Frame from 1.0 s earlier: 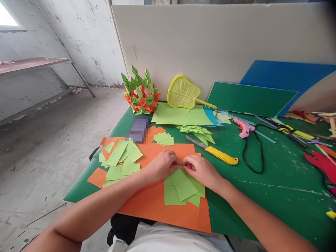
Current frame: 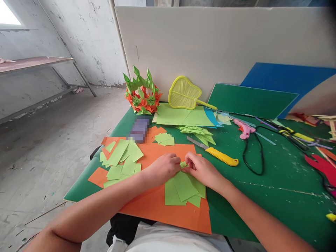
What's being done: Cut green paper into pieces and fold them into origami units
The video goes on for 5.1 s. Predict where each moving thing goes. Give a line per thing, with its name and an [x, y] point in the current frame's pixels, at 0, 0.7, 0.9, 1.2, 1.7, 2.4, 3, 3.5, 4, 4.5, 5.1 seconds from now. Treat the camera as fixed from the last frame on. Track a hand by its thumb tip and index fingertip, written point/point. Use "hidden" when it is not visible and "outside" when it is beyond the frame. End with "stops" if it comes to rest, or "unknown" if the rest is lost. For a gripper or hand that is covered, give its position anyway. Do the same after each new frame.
left hand: [176, 169]/[175, 174] [180, 170]/[176, 172] [180, 171]/[176, 172] [177, 172]/[174, 175] [179, 173]/[179, 176] [179, 182]/[185, 179] [186, 184]/[194, 177] [184, 183]/[190, 176] stops
right hand: [185, 168]/[189, 166] [187, 172]/[184, 172] [185, 170]/[181, 173] [190, 168]/[182, 172] [190, 171]/[182, 174] [198, 157]/[193, 161] [191, 159]/[187, 155] [191, 158]/[188, 161] [188, 160]/[185, 163] stops

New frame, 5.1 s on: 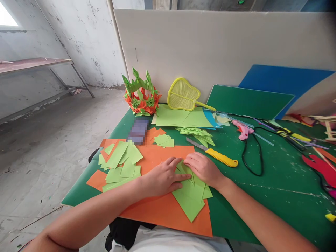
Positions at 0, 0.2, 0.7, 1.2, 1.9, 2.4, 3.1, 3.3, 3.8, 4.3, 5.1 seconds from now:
small folded green paper piece: [184, 169] [184, 169] [184, 169] [184, 170] [183, 170] [184, 169] [184, 168] [187, 168] [183, 166] [183, 163] [182, 162]
left hand: [183, 186]/[191, 177] [183, 186]/[191, 177] [183, 187]/[190, 177] [183, 187]/[190, 178] [182, 187]/[189, 178] [182, 188]/[190, 178] [183, 187]/[190, 175] [181, 178]/[186, 166] [168, 165]/[179, 169] [177, 169]/[177, 173] [175, 171]/[176, 174]
right hand: [188, 162]/[184, 166] [188, 162]/[184, 166] [188, 162]/[184, 166] [188, 163]/[185, 167] [189, 164]/[183, 167] [191, 161]/[183, 162] [194, 163]/[187, 161] [187, 176]/[185, 160] [192, 164]/[185, 164] [186, 171]/[185, 172] [185, 167]/[188, 169]

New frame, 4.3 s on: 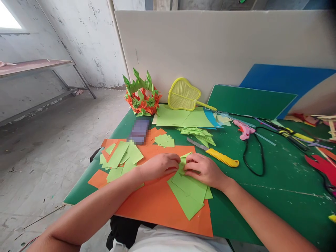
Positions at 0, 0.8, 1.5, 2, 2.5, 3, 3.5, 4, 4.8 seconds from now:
left hand: [177, 168]/[178, 172] [175, 171]/[176, 174] [175, 171]/[178, 175] [176, 172]/[180, 174] [175, 172]/[179, 173] [183, 173]/[178, 172] [181, 169]/[179, 171] [180, 170]/[179, 170] [178, 167]/[175, 167]
right hand: [186, 171]/[185, 172] [185, 167]/[188, 169] [185, 167]/[188, 169] [184, 166]/[187, 168] [190, 168]/[189, 170] [189, 170]/[185, 172] [187, 168]/[186, 171] [186, 164]/[185, 166] [187, 164]/[186, 167]

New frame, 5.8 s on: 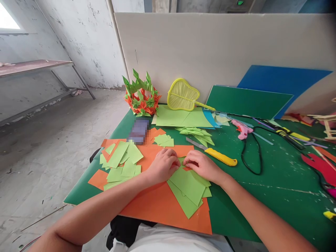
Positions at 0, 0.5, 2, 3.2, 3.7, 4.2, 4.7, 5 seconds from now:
left hand: [176, 165]/[179, 168] [179, 167]/[181, 169] [178, 170]/[183, 173] [178, 172]/[183, 173] [178, 172]/[183, 172] [178, 172]/[183, 172] [176, 172]/[181, 171] [175, 172]/[181, 171]
right hand: [188, 163]/[186, 167] [193, 162]/[187, 168] [187, 163]/[187, 165] [188, 166]/[188, 170] [187, 166]/[187, 171] [187, 166]/[187, 172] [187, 168]/[185, 171] [189, 168]/[189, 174]

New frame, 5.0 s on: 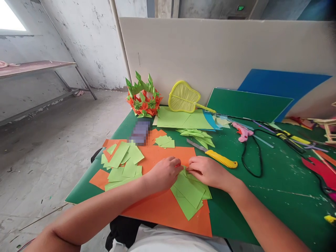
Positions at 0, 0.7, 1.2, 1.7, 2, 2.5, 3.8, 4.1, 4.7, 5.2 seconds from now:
small folded green paper piece: [185, 169] [185, 168] [184, 166] [184, 160] [182, 160] [182, 160] [180, 160] [180, 160] [186, 163] [184, 164]
left hand: [176, 173]/[182, 171] [177, 171]/[183, 170] [181, 164]/[179, 163] [187, 160]/[180, 163] [186, 161]/[180, 166] [188, 161]/[181, 166] [186, 161]/[182, 170] [183, 159]/[181, 167] [186, 159]/[186, 168] [185, 158]/[182, 162]
right hand: [190, 169]/[189, 175] [188, 168]/[189, 168] [187, 167]/[188, 167] [186, 160]/[188, 163] [186, 160]/[187, 164] [189, 162]/[187, 163] [188, 164]/[184, 164] [190, 166]/[182, 162] [190, 162]/[187, 162] [189, 161]/[190, 167]

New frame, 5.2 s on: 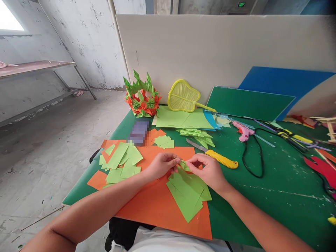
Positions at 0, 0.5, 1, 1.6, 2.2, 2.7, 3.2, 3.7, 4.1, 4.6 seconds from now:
small folded green paper piece: [183, 165] [182, 165] [182, 166] [184, 169] [183, 170] [184, 170] [183, 164] [187, 160] [186, 162] [191, 162]
left hand: [184, 159]/[181, 163] [183, 157]/[179, 165] [183, 158]/[178, 164] [186, 160]/[180, 169] [186, 162]/[180, 167] [184, 169]/[180, 172] [183, 161]/[178, 168] [184, 160]/[183, 167] [189, 168]/[186, 168] [183, 163]/[185, 169]
right hand: [188, 163]/[189, 168] [187, 165]/[191, 170] [187, 166]/[192, 170] [187, 167]/[190, 170] [185, 166]/[188, 169] [186, 167]/[186, 167] [184, 168]/[182, 167] [188, 163]/[187, 166] [189, 163]/[191, 167] [188, 161]/[189, 162]

